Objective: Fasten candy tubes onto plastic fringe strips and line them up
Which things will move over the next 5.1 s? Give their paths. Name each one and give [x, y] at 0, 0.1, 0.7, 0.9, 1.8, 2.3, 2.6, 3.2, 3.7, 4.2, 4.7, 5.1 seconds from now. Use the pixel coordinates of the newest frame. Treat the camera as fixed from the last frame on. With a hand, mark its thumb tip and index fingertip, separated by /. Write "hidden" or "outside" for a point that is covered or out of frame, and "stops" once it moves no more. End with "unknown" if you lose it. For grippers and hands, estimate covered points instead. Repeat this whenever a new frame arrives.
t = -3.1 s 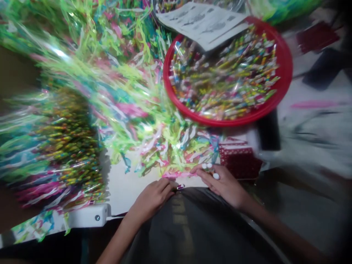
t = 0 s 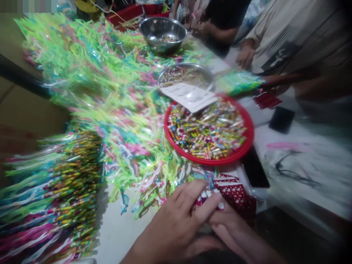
bunch of candy tubes: [209, 199] [212, 208] [195, 192] [199, 140] [214, 136] [215, 206] [208, 203] [187, 200] [188, 137] [189, 136] [212, 134] [223, 135]
left hand: [225, 251]/[217, 196] [210, 231]/[213, 201] [182, 234]/[193, 232] [166, 234]/[169, 223] [180, 212]/[180, 189] [184, 201]/[185, 192] [180, 202]/[184, 193] [156, 226]/[161, 201] [132, 225]/[135, 209] [187, 203]/[197, 194] [201, 180]/[206, 172] unknown
right hand: [197, 217]/[194, 200] [193, 227]/[188, 208] [183, 199]/[183, 188] [190, 146]/[190, 139] [192, 140]/[196, 132] [189, 198]/[198, 190] [182, 202]/[189, 194] [180, 209]/[180, 203] [181, 139]/[183, 138] [181, 138]/[184, 141] [201, 131]/[200, 132] [209, 133]/[208, 132]

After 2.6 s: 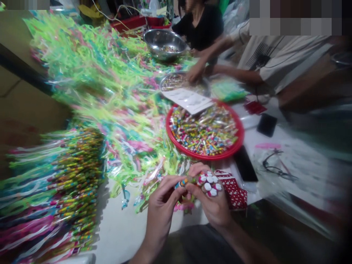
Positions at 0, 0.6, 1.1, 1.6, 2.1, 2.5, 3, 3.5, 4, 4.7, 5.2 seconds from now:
bunch of candy tubes: [208, 185] [190, 184] [188, 135] [188, 134] [210, 133] [219, 133] [246, 151] [196, 199] [185, 205] [170, 216] [171, 219]
left hand: [184, 186]/[187, 179] [162, 209]/[168, 184] [139, 210]/[142, 195] [188, 191]/[197, 183] [199, 174]/[203, 167] unknown
right hand: [186, 184]/[192, 178] [185, 190]/[183, 188] [182, 137]/[183, 136] [182, 136]/[184, 139] [200, 129]/[199, 130] [207, 131]/[206, 131] [236, 158]/[229, 150] [187, 221]/[177, 200] [168, 220]/[165, 198] [155, 235]/[150, 195] [173, 223]/[153, 179]

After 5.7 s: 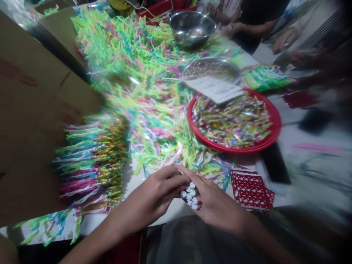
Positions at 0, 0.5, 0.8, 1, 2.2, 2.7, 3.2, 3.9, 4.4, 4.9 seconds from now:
bunch of candy tubes: [190, 195] [199, 184] [198, 173] [197, 169] [192, 188] [195, 182] [194, 173] [205, 180] [203, 184] [201, 186]
green plastic fringe strip: hidden hidden hidden hidden hidden [163, 169] [143, 166] [157, 179] [158, 181] [158, 178]
left hand: [182, 191]/[198, 186] [171, 173]/[176, 166] [173, 171]/[173, 162] [173, 169]/[171, 161] [190, 211]/[185, 190] [165, 185]/[163, 167] [135, 167]/[142, 165] [162, 194]/[170, 186] [160, 193]/[168, 185] [161, 189]/[169, 183]
right hand: [191, 203]/[178, 163] [187, 192]/[185, 181] [188, 176]/[188, 184] [184, 171]/[188, 179] unknown

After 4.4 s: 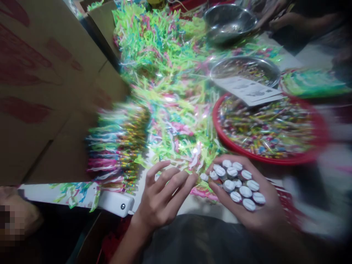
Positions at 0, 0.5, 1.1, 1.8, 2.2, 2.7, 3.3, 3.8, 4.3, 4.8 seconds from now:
bunch of candy tubes: [238, 183] [235, 184] [219, 175] [219, 174] [220, 171] [229, 169] [228, 172] [236, 176] [240, 181] [244, 188]
green plastic fringe strip: [186, 172] [186, 168] [186, 168] [193, 170] [108, 115] hidden hidden hidden hidden hidden
green and white plastic fringe strip: hidden hidden hidden hidden hidden [173, 159] [182, 173] [173, 162] [185, 170] [188, 178]
left hand: [187, 184]/[196, 177] [188, 180]/[197, 175] [188, 173]/[195, 167] [196, 181]/[200, 176] [116, 121]/[120, 120] [169, 156]/[169, 152] [183, 177]/[181, 177] [175, 160]/[184, 158] [189, 177]/[196, 172] [195, 184]/[200, 172]
right hand: [209, 182]/[215, 164] [207, 183]/[213, 165] [203, 179]/[206, 164] [203, 182]/[207, 173] [204, 179]/[208, 165] [215, 173]/[217, 156] [212, 173]/[211, 156] [216, 177]/[210, 158] unknown

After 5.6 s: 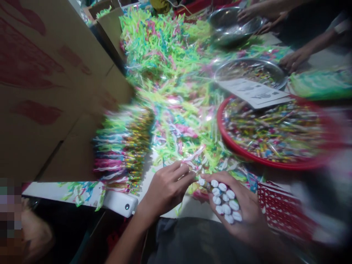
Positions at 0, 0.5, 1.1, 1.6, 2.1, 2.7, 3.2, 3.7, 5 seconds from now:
bunch of candy tubes: [224, 201] [211, 177] [223, 177] [229, 178] [251, 185] [244, 189] [216, 190] hidden [209, 184]
green and white plastic fringe strip: [188, 176] [124, 112] hidden hidden hidden hidden hidden hidden hidden
yellow-green plastic fringe strip: hidden [179, 197] [184, 188] [194, 178] [203, 175] [197, 177] [176, 191] [130, 174] [119, 165]
left hand: [191, 179]/[197, 178] [128, 119]/[133, 120] [184, 195]/[179, 191] [187, 175]/[184, 166] [198, 187]/[205, 180] [195, 189]/[201, 176] [181, 196]/[184, 191] [131, 177]/[139, 169] [111, 166]/[116, 158]
right hand: [214, 201]/[206, 178] [197, 178]/[201, 172] [208, 180]/[212, 181] [212, 179]/[211, 164] [222, 180]/[223, 169] [218, 184]/[219, 172] [198, 200]/[199, 182] unknown

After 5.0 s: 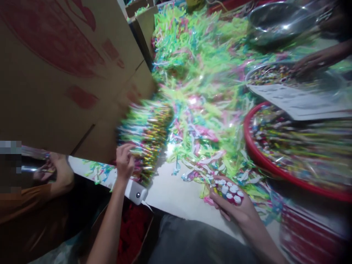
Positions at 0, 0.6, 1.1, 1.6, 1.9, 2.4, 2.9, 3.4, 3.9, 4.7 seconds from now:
bunch of candy tubes: [228, 191] [227, 191] [226, 190] [228, 189] [236, 187] [247, 189] [261, 198] [291, 215] [288, 217] [242, 205]
yellow-green plastic fringe strip: [137, 154] [139, 183] [131, 176] [132, 175] [135, 174] hidden hidden hidden hidden hidden
blue plastic fringe strip: hidden hidden hidden [197, 175] [197, 175] [194, 174] [206, 166] [234, 187] [236, 190] [216, 195]
left hand: [130, 154]/[135, 147] [138, 185]/[139, 176] [132, 179]/[134, 175] [128, 176]/[130, 170] [171, 176]/[172, 170] [188, 178]/[189, 175] [200, 163]/[203, 167] [224, 190]/[235, 186] [220, 189]/[231, 184] [209, 196]/[214, 192]
right hand: [212, 191]/[209, 182] [211, 190]/[212, 191] [208, 196]/[209, 187] [211, 190]/[212, 185] [221, 185]/[219, 180] [227, 187]/[229, 175] [235, 193]/[234, 181] [251, 203]/[249, 188] [252, 205]/[246, 193] [224, 208]/[220, 197]

